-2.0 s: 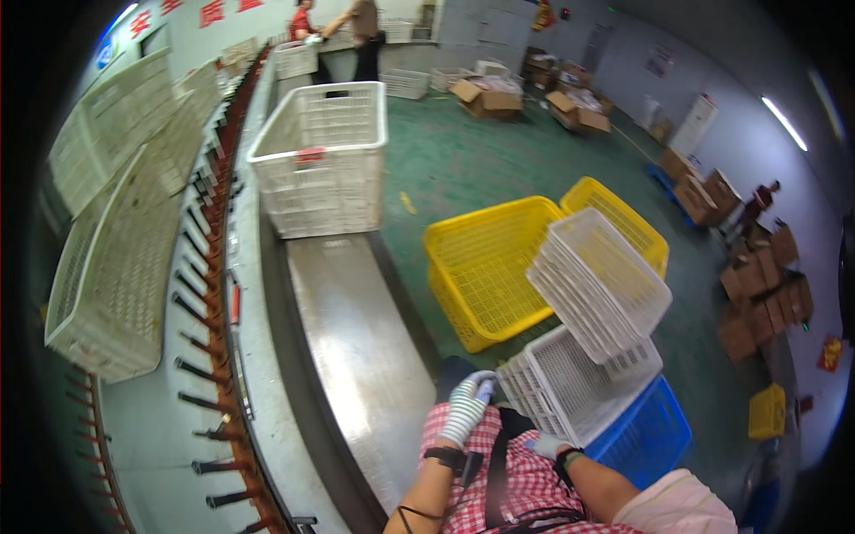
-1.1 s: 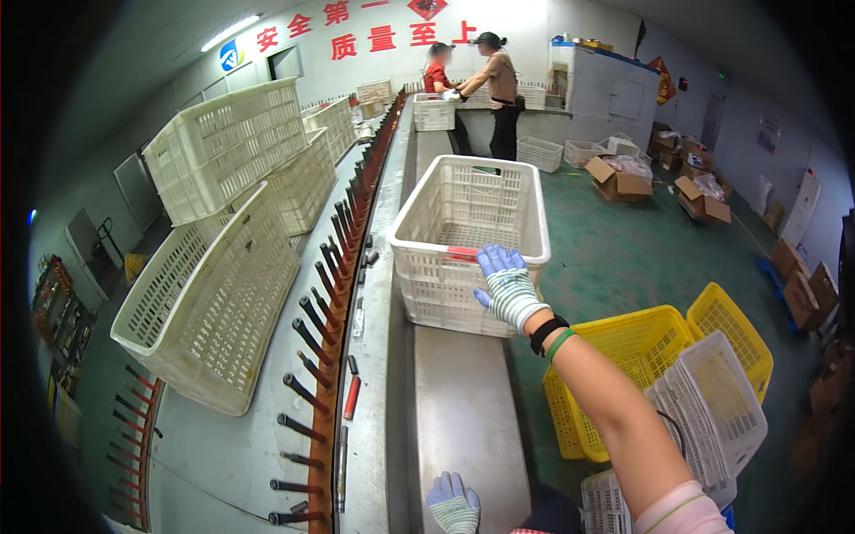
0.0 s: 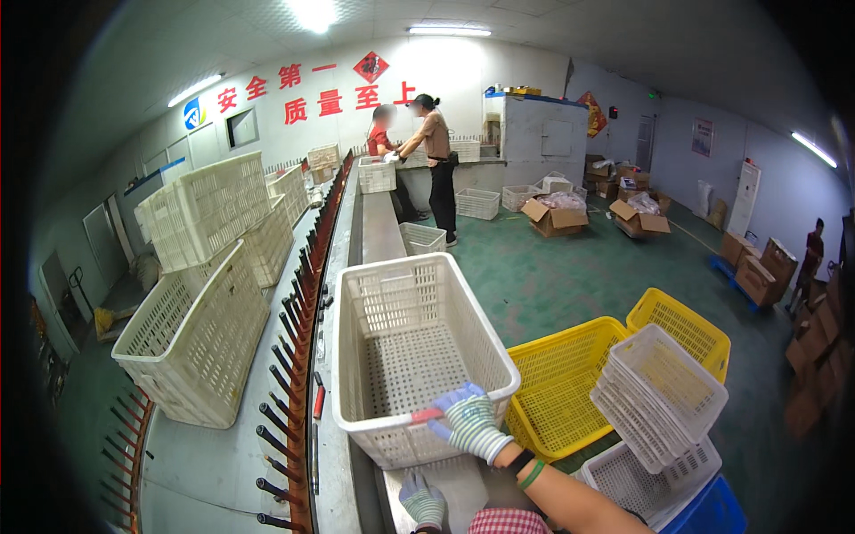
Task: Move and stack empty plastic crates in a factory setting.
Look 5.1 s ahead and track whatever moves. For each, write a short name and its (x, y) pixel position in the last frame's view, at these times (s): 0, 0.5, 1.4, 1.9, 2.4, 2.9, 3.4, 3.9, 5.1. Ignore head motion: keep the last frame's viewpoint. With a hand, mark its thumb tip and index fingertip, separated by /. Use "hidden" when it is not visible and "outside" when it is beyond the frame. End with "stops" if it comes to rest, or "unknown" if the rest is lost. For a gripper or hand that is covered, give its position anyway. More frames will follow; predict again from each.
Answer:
large white plastic crate with red tape: (419, 355) (432, 400) (438, 398) (431, 394) (433, 395) (433, 394) (440, 403) (459, 402) (437, 413)
left hand: (436, 490)/(421, 477) (483, 502)/(479, 491) (430, 465)/(426, 455) (436, 456)/(425, 460) (436, 457)/(428, 462) (438, 458)/(429, 460) (434, 466)/(429, 462) (441, 470)/(430, 463) (416, 466)/(408, 466)
right hand: (435, 424)/(442, 408) (453, 483)/(458, 467) (473, 467)/(481, 448) (474, 466)/(485, 448) (475, 468)/(486, 446) (474, 466)/(486, 445) (641, 397)/(645, 383) (676, 441)/(687, 428) outside

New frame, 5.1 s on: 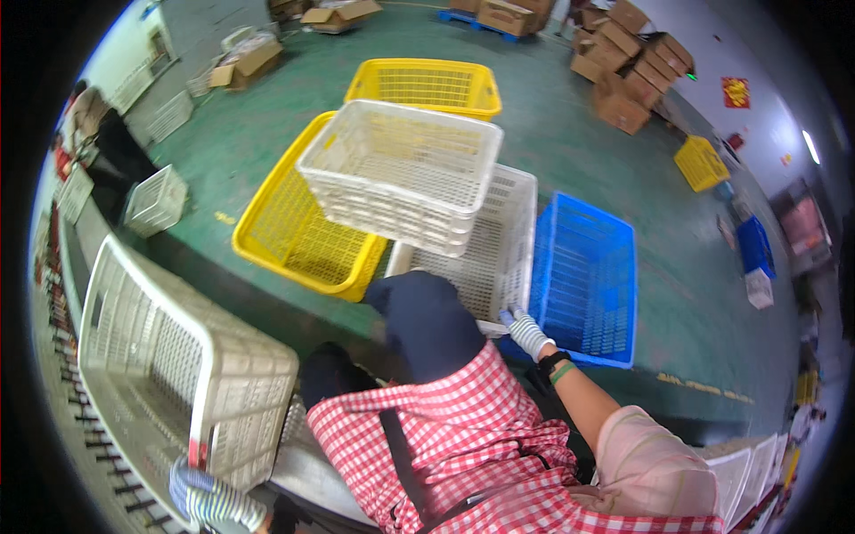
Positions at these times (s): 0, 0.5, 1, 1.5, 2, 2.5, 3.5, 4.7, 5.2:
large white plastic crate with red tape: (180, 380) (179, 373) (166, 369) (161, 379) (172, 384) stops
left hand: (180, 472)/(186, 470) (192, 448)/(196, 452) (202, 448)/(202, 455) (201, 448)/(202, 454) (334, 389)/(303, 378) (320, 375)/(307, 366) (319, 399)/(309, 387) (234, 505)/(218, 498) (160, 367)/(147, 351)
right hand: (501, 314)/(507, 308) (526, 356)/(517, 354) (474, 256)/(471, 236) (279, 340)/(268, 306) (307, 362)/(297, 341) (340, 371)/(331, 351) (333, 370)/(329, 358) (315, 424)/(316, 412) outside

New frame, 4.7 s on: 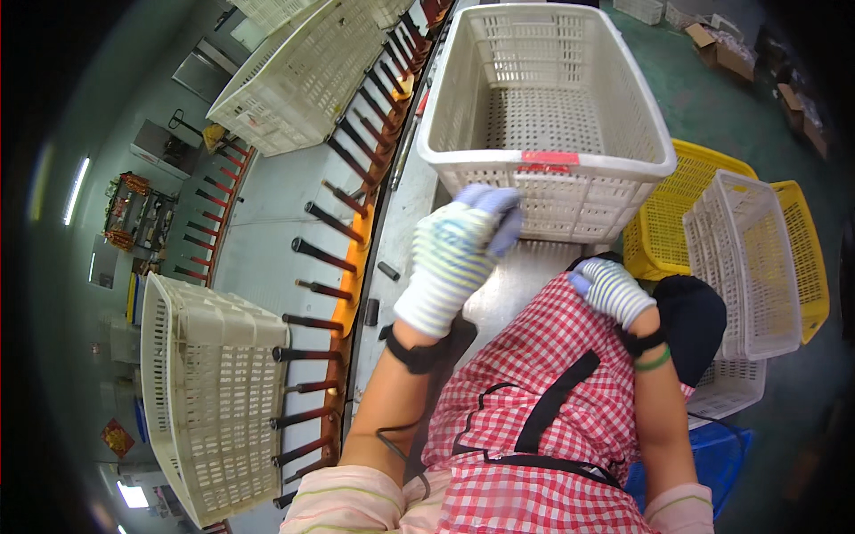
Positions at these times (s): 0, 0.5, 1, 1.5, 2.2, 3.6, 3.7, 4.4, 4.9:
left hand: (512, 216)/(516, 195) (666, 125)/(671, 108) (705, 99)/(712, 96) (415, 155)/(431, 138) (325, 156)/(318, 140) (632, 290)/(630, 269) (639, 298)/(637, 277) (619, 294)/(622, 265) (625, 299)/(622, 271)
right hand: (577, 280)/(582, 277) (449, 410)/(429, 375) (456, 349)/(456, 349) (571, 302)/(569, 299) (616, 260)/(620, 270) (639, 277)/(638, 275) (637, 284)/(635, 281) (619, 277)/(617, 274) (623, 282)/(622, 281)

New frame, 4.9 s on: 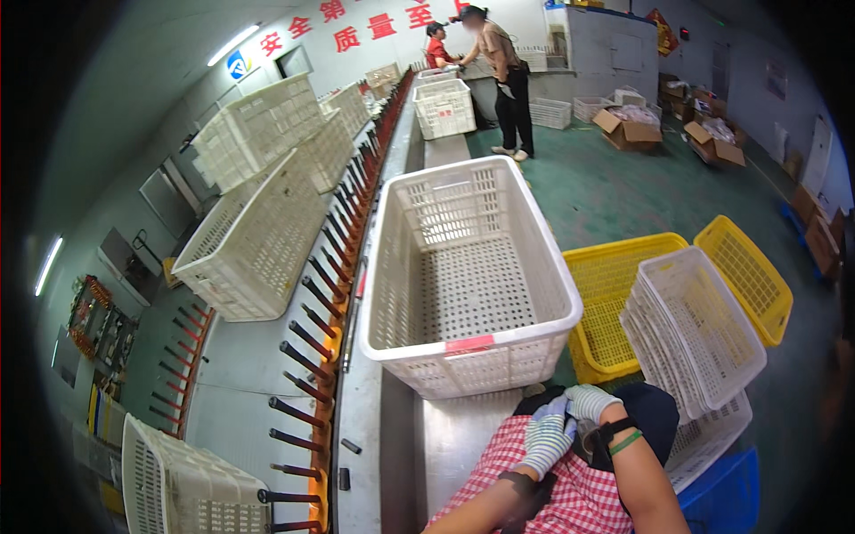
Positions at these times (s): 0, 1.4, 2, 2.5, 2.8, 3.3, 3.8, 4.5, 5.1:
left hand: (572, 419)/(563, 397) (571, 424)/(563, 400) (571, 421)/(563, 397) (573, 421)/(564, 397) (572, 420)/(563, 395) (563, 337)/(571, 320) (390, 252)/(397, 252) (422, 255)/(438, 255) (531, 294)/(529, 278)

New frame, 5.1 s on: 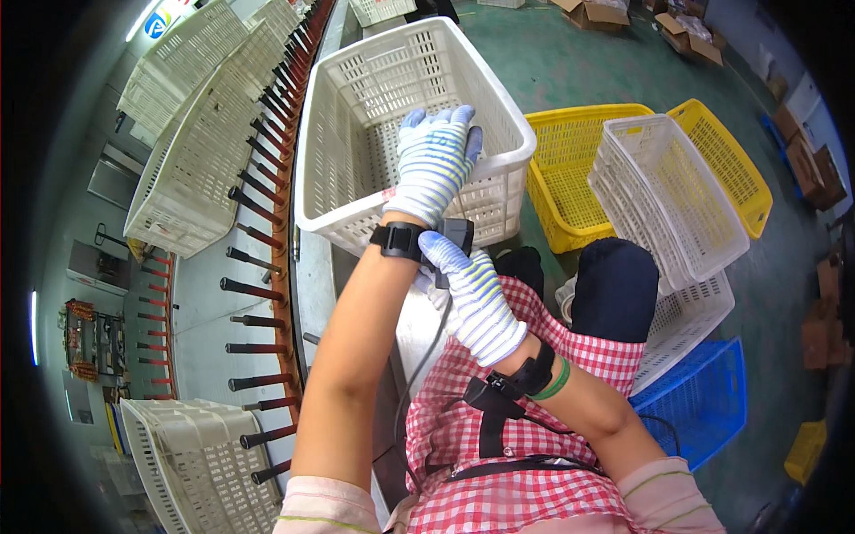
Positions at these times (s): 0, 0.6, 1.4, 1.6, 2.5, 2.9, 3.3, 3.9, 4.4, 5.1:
left hand: (474, 130)/(470, 114) (416, 102)/(431, 104) (396, 101)/(414, 100) (393, 99)/(408, 104) (387, 95)/(396, 110) (383, 102)/(383, 121) (390, 101)/(392, 117) (389, 100)/(395, 115) (392, 98)/(400, 111) (430, 146)/(445, 153)
right hand: (427, 242)/(423, 239) (489, 184)/(463, 200) (580, 175)/(568, 184) (573, 178)/(563, 189) (565, 187)/(560, 199) (570, 175)/(563, 184) (592, 167)/(578, 174) (588, 168)/(573, 176) (584, 170)/(571, 176) (513, 287)/(515, 275)

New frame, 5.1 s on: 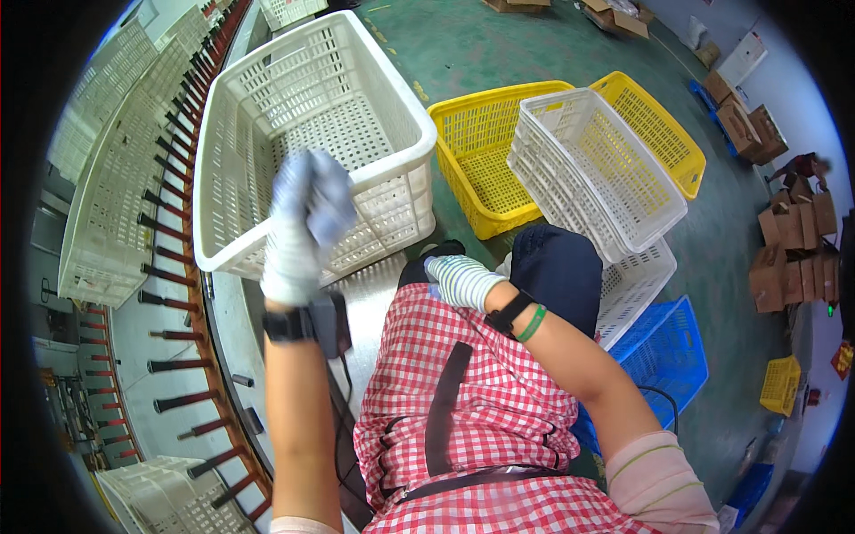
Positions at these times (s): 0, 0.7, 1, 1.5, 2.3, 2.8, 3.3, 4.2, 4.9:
left hand: (310, 159)/(329, 164) (430, 332)/(441, 303) (403, 331)/(409, 320) (411, 356)/(423, 342) (357, 346)/(367, 336) (465, 339)/(478, 325) (442, 333)/(452, 321) (384, 308)/(386, 291) (411, 347)/(415, 335)
right hand: (436, 290)/(437, 276) (467, 356)/(465, 341) (498, 373)/(495, 361) (560, 408)/(563, 398) (602, 384)/(615, 380) (604, 311)/(578, 295) (681, 254)/(659, 235) (550, 271)/(503, 257) (458, 340)/(426, 355)

